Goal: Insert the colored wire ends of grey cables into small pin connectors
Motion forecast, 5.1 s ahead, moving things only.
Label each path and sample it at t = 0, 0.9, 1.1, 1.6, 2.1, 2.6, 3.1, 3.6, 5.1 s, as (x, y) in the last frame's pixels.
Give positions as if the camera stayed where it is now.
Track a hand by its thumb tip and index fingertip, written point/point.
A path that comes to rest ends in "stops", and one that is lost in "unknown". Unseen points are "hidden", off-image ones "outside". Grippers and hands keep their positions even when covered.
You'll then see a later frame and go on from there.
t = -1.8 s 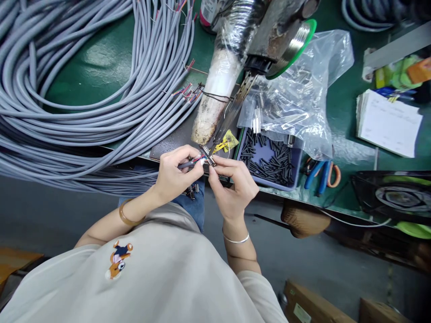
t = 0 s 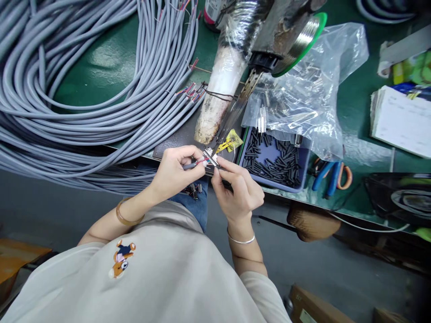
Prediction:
grey cable with colored wire ends: (203, 161) (202, 164) (202, 159) (204, 156) (202, 165) (202, 168) (204, 161) (206, 160) (195, 178)
small metal pin connector: (211, 158) (209, 158) (208, 155) (211, 152) (210, 160) (207, 159) (208, 153) (210, 153) (206, 177)
left hand: (207, 166)/(201, 169) (207, 168)/(200, 169) (206, 163)/(199, 166) (208, 160)/(202, 163) (206, 170)/(202, 160) (201, 170)/(207, 174) (200, 161)/(206, 165) (203, 161)/(207, 164) (202, 183)/(190, 179)
right hand: (215, 169)/(214, 176) (215, 171)/(213, 176) (214, 167)/(213, 173) (214, 166)/(214, 171) (216, 169)/(216, 175) (214, 171)/(213, 175) (212, 165)/(212, 170) (211, 166)/(211, 169) (243, 187)/(252, 181)

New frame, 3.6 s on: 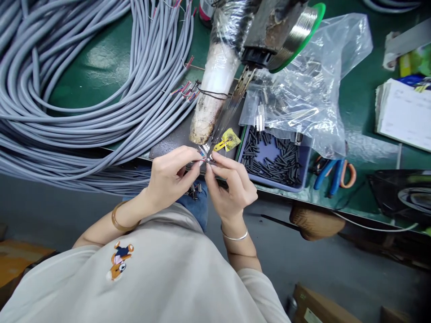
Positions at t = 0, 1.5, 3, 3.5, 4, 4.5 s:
grey cable with colored wire ends: (201, 161) (190, 180) (198, 158) (198, 160) (198, 161) (198, 166)
small metal pin connector: (206, 153) (201, 178) (208, 155) (207, 156) (206, 155) (205, 159)
left hand: (198, 162)/(203, 165) (197, 184)/(186, 180) (201, 162)/(194, 164) (200, 165)/(195, 166) (198, 164)/(199, 168) (199, 168)/(200, 172)
right hand: (207, 166)/(207, 170) (239, 188)/(248, 182) (212, 166)/(211, 171) (211, 168)/(210, 177) (210, 164)/(209, 171) (211, 169)/(209, 175)

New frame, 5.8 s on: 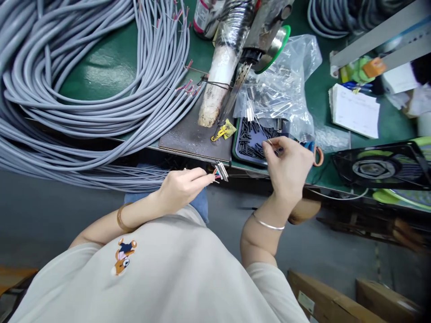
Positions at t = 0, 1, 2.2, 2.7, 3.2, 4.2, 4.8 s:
grey cable with colored wire ends: (213, 176) (208, 158) (205, 161) (206, 163) (204, 161) (204, 162) (206, 165)
small metal pin connector: (222, 171) (218, 150) (215, 151) (216, 154) (214, 150) (211, 151) (212, 159)
short black heat-shrink sleeve: (269, 142) (223, 158) (218, 160) (212, 165) (212, 162) (208, 166) (211, 168)
left hand: (207, 181)/(214, 180) (212, 163)/(208, 158) (207, 168)/(205, 162) (207, 169)/(205, 163) (204, 165)/(208, 160) (206, 167)/(208, 167) (208, 170)/(206, 172)
right hand: (263, 142)/(263, 148) (226, 158)/(221, 162) (224, 160)/(220, 168) (216, 162)/(214, 172) (218, 164)/(216, 170) (213, 165)/(211, 173) (216, 158)/(209, 156)

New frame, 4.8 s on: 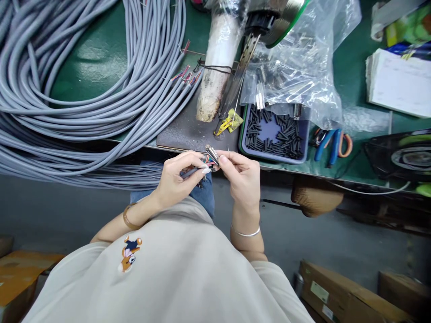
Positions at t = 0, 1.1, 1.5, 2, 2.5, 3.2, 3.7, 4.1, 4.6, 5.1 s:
grey cable with colored wire ends: (206, 165) (206, 138) (207, 136) (207, 135) (207, 134) (204, 143) (206, 133) (204, 138) (209, 155) (203, 163)
small metal pin connector: (213, 157) (214, 134) (216, 132) (215, 130) (216, 128) (213, 137) (215, 131) (213, 135) (217, 147) (212, 156)
short black heat-shrink sleeve: (211, 168) (213, 140) (214, 138) (213, 138) (214, 136) (212, 145) (212, 137) (212, 142) (216, 157) (209, 165)
left hand: (208, 170)/(207, 173) (211, 143)/(198, 142) (211, 142)/(199, 141) (213, 140)/(199, 140) (214, 138)/(199, 138) (212, 146)/(197, 146) (215, 137)/(197, 138) (214, 141)/(197, 142) (209, 158)/(204, 161) (203, 168)/(202, 172)
right hand: (217, 156)/(210, 153) (221, 146)/(223, 152) (220, 145)/(221, 148) (220, 142)/(220, 147) (218, 140)/(217, 144) (262, 155)/(278, 143) (220, 143)/(219, 145) (219, 150)/(218, 154) (239, 161)/(242, 160) (263, 170)/(280, 161)

